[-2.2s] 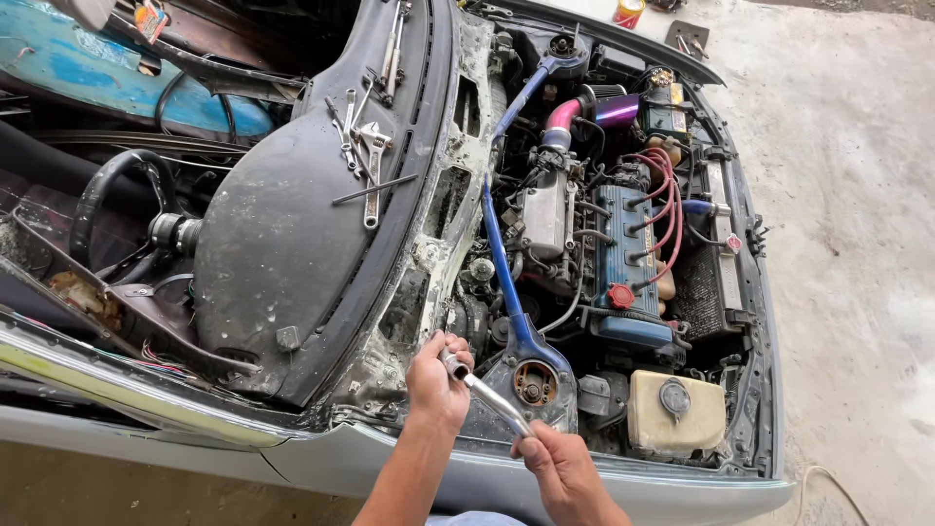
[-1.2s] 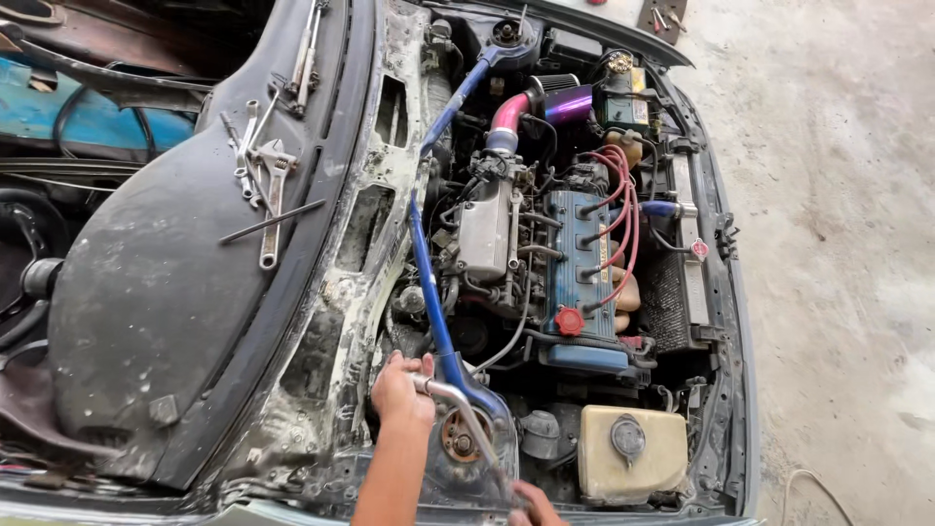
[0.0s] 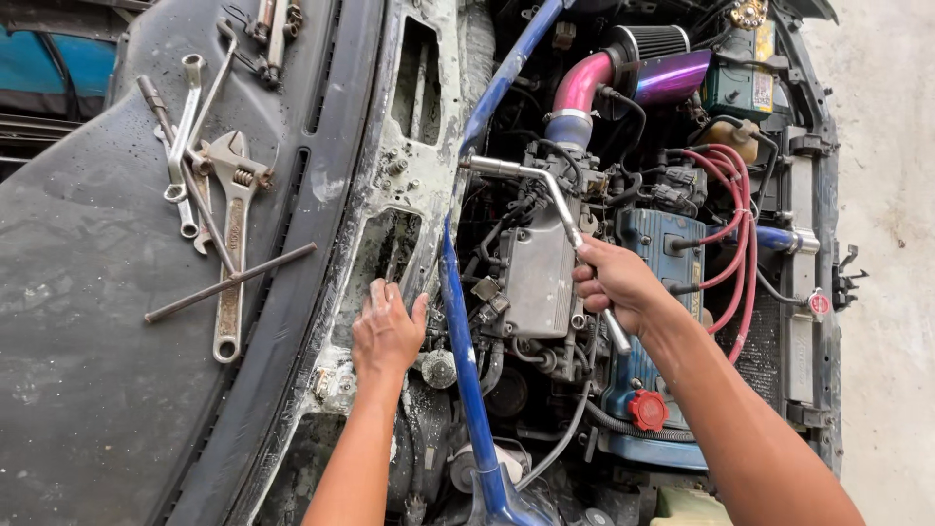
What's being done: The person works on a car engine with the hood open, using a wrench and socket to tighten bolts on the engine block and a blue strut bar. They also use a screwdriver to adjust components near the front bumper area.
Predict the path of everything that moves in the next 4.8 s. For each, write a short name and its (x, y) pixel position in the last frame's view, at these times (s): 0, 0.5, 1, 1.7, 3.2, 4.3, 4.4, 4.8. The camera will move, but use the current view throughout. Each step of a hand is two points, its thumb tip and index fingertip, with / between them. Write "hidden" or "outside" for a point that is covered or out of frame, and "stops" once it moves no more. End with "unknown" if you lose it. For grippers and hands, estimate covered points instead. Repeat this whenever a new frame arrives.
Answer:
L-shaped steel socket wrench handle: (577, 244) (582, 227) (558, 249) (567, 263) (555, 258) (551, 257) (543, 263) (557, 251)
deep chrome socket: (494, 168) (480, 170) (482, 166) (477, 164) (473, 166) (473, 162) (469, 169) (478, 162)
left hand: (425, 293)/(396, 295) (425, 292)/(396, 294) (430, 291)/(399, 293) (529, 180)/(529, 173) (533, 170)/(524, 177) (531, 171)/(528, 172) (531, 176)/(523, 174) (512, 177)/(532, 169)
right hand: (580, 246)/(572, 236) (576, 215)/(571, 222) (558, 251)/(552, 235) (563, 282)/(556, 292) (557, 319)/(565, 326) (545, 296)/(571, 278) (546, 296)/(570, 275) (558, 299)/(565, 290)

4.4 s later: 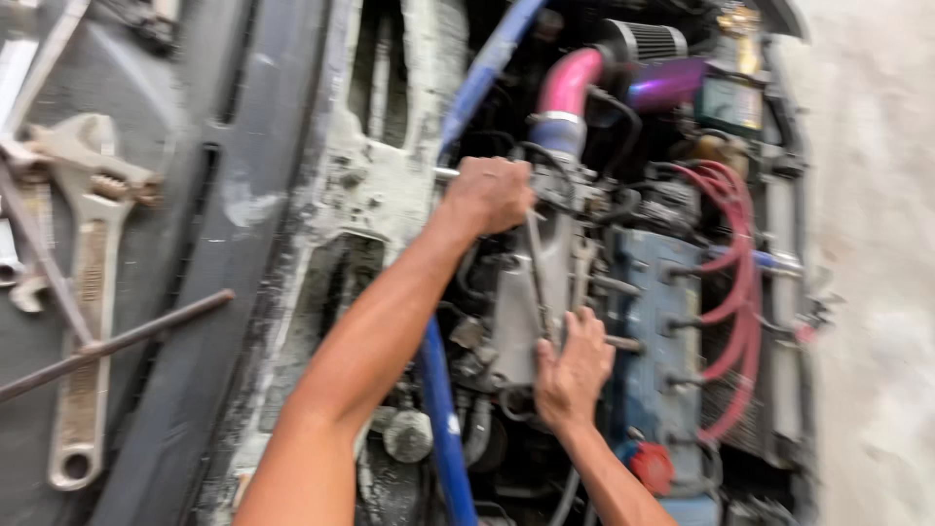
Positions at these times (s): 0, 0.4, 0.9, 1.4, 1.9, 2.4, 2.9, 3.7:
L-shaped steel socket wrench handle: (541, 300) (558, 287) (576, 279) (605, 221) (595, 255) (544, 280) (571, 281) (587, 257)
deep chrome socket: (450, 177) (463, 170) (456, 172) (452, 173) (449, 171) (452, 166) (450, 172) (474, 179)
left hand: (528, 191)/(516, 186) (505, 191)/(531, 183) (521, 187)/(535, 183) (517, 198)/(515, 187) (513, 199)/(511, 187) (506, 194)/(514, 180) (510, 182)/(521, 171) (441, 153)/(428, 138)
right hand: (546, 342)/(572, 314) (559, 345)/(564, 331) (591, 340)/(592, 330) (667, 264)/(641, 279) (634, 310)/(616, 308) (546, 355)/(558, 322) (585, 352)/(583, 321) (621, 312)/(591, 307)

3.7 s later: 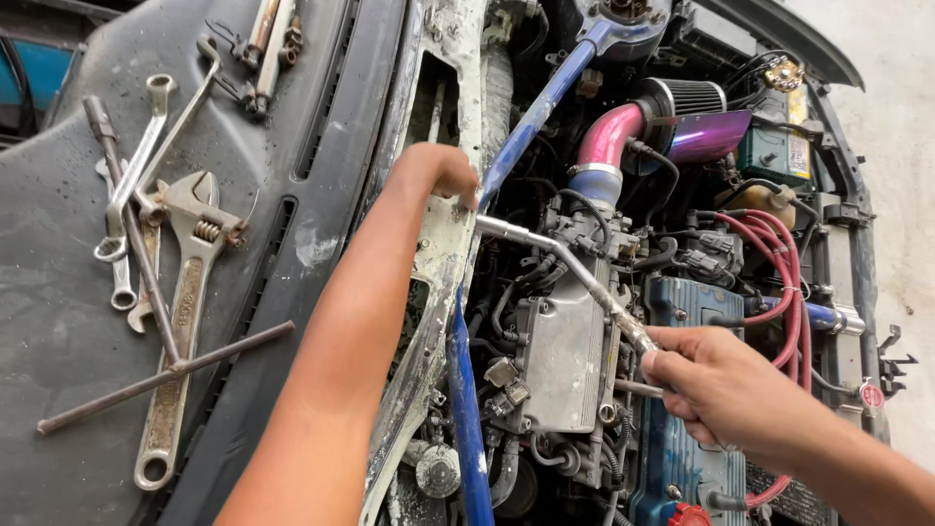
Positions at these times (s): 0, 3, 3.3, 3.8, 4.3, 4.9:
L-shaped steel socket wrench handle: (611, 304) (243, 205) stops
deep chrome socket: (501, 229) hidden (504, 454) (517, 239) (496, 226) (502, 227)
left hand: (473, 205)/(462, 190) outside (505, 461)/(495, 397) (493, 206)/(447, 162) (490, 198)/(442, 152) (490, 200)/(449, 176)
right hand: (644, 360)/(615, 354) (223, 493)/(253, 443) (526, 455)/(494, 460) (515, 241)/(513, 237) (496, 219)/(496, 231) (497, 226)/(499, 217)

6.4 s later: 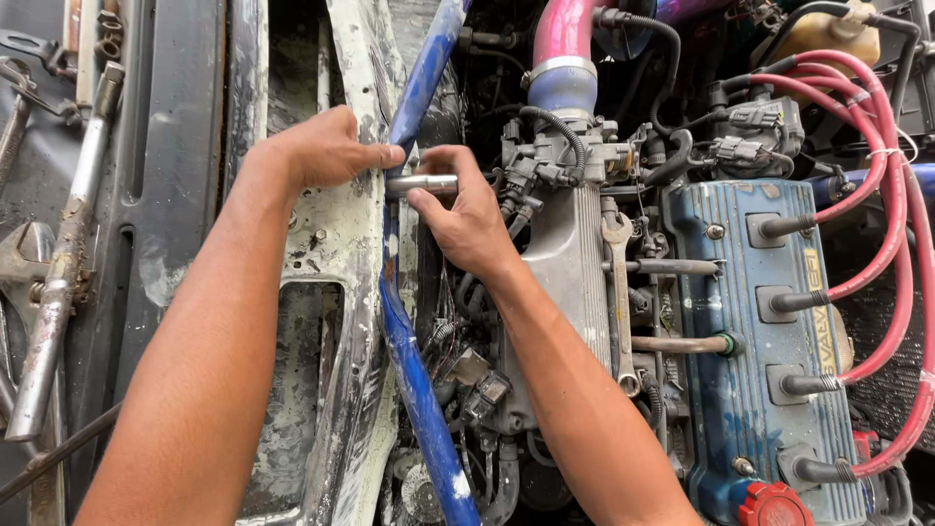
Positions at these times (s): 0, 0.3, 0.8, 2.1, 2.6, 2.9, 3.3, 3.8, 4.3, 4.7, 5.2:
left hand: (399, 150)/(363, 153) (394, 152)/(359, 164) (393, 152)/(355, 170) (406, 154)/(350, 154) (407, 157)/(345, 150) (407, 155)/(346, 151) (406, 154)/(341, 151) (411, 155)/(351, 158) stops
right hand: (413, 187)/(433, 164) (421, 170)/(419, 187) (419, 169)/(418, 185) (423, 163)/(427, 182) (421, 174)/(424, 183) (423, 162)/(433, 178) (423, 162)/(425, 186) (415, 173)/(422, 184) (416, 173)/(423, 178) (416, 176)/(422, 178) (419, 180)/(429, 166)

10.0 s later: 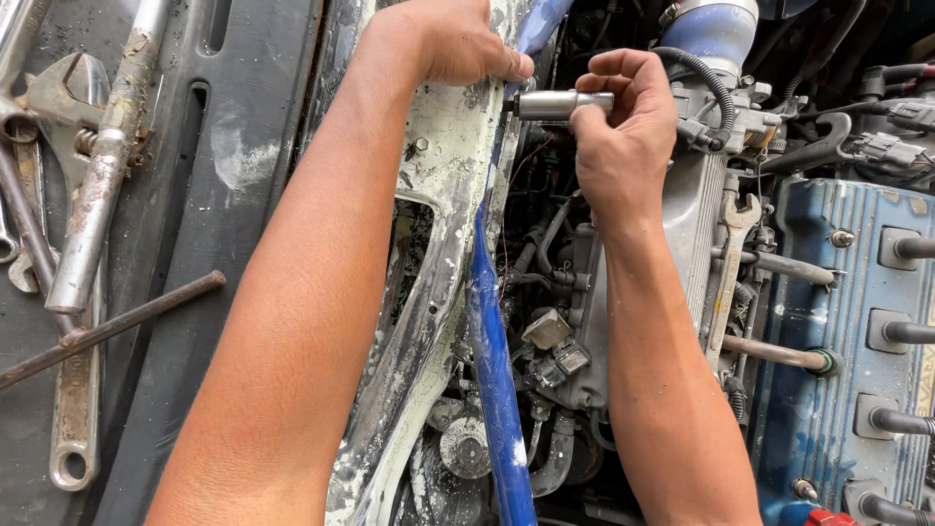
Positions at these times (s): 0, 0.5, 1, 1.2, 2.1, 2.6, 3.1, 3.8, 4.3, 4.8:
deep chrome socket: (564, 105) (547, 197) stops
left hand: (533, 70)/(476, 58) (528, 62)/(472, 53) (530, 65)/(469, 58) (528, 64)/(468, 54) (528, 61)/(469, 49) (529, 65)/(465, 41) (529, 66)/(467, 39) (529, 61)/(470, 54) (535, 65)/(482, 58) (533, 64)/(474, 48)
right hand: (590, 112)/(596, 67) (539, 71)/(540, 96) (509, 98)/(521, 82) (508, 89)/(516, 105) (524, 75)/(526, 104) (513, 101)/(519, 85) (518, 86)/(522, 107) (511, 82)/(516, 103) (520, 96)/(525, 97) (522, 114)/(521, 90)

